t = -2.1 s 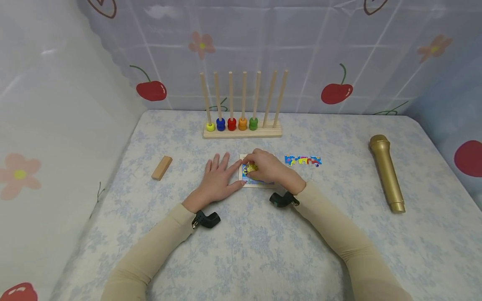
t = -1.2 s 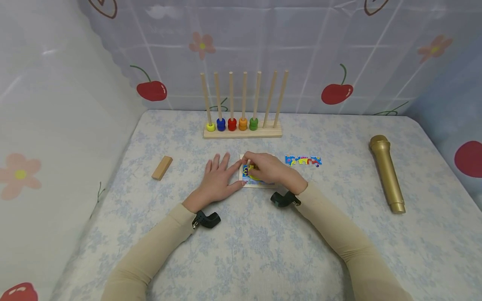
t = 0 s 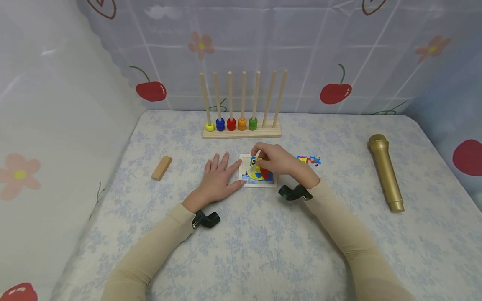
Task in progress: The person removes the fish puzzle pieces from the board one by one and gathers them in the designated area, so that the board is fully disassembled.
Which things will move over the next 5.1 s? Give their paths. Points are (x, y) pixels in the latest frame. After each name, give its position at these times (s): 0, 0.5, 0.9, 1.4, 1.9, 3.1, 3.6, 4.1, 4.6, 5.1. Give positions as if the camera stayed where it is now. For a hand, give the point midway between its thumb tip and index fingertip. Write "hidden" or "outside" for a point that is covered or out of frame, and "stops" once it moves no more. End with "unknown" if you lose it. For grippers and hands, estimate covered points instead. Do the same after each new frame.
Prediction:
blue and yellow fish-eye puzzle piece: (254, 161) (282, 162) (290, 168) stops
right hand: (257, 161) (285, 161) (292, 167) (291, 167) (293, 168) stops

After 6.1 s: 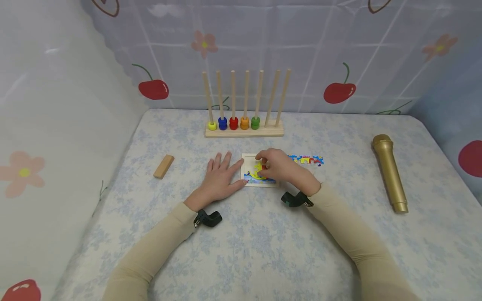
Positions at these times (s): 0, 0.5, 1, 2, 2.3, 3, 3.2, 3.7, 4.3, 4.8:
yellow fish-body puzzle piece: (258, 169) (259, 168) (259, 168) (260, 168) (258, 168) (264, 160) (275, 158) (303, 160) (306, 165) (305, 167)
right hand: (259, 168) (259, 170) (258, 169) (259, 170) (258, 168) (264, 159) (277, 155) (305, 157) (311, 164) (309, 165)

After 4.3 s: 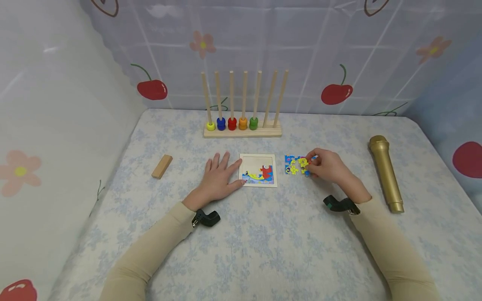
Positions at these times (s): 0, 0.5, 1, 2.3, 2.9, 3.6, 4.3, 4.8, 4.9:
right hand: (308, 165) (306, 165) (307, 167) (307, 168) (307, 168) (300, 164) (267, 168) stops

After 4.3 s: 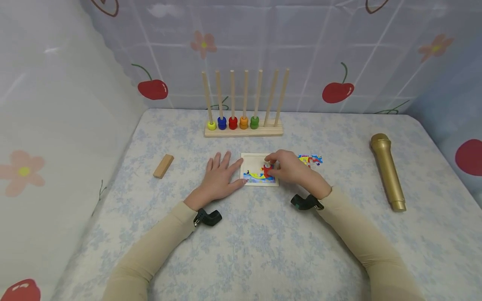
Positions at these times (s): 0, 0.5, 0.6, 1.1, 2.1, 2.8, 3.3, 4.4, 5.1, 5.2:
red fish-tail puzzle piece: (267, 169) (267, 169) (267, 169) (267, 169) (267, 169) (268, 168) (273, 163) (318, 166) (315, 168) (315, 168)
right hand: (268, 168) (268, 168) (268, 169) (268, 169) (269, 170) (269, 168) (276, 161) (321, 164) stops

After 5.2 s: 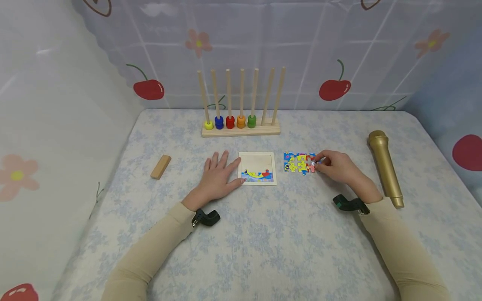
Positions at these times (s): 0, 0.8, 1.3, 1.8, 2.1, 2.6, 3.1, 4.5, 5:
right hand: (317, 164) (319, 165) (317, 168) (317, 169) (318, 170) (318, 169) (318, 160) (310, 146) (257, 159)

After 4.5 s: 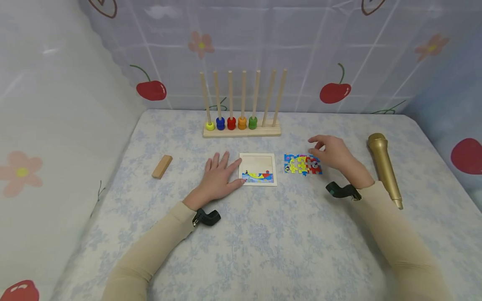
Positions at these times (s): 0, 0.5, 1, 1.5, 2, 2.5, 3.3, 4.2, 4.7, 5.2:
blue corner puzzle piece: (247, 176) (247, 176) (246, 176) (246, 175) (247, 175) (247, 175) (247, 173) (289, 169) (291, 176) (291, 176)
right hand: (310, 147) (258, 159) (246, 175) (246, 176) (246, 176) (246, 178) (248, 170) (291, 167) (293, 175) (290, 180)

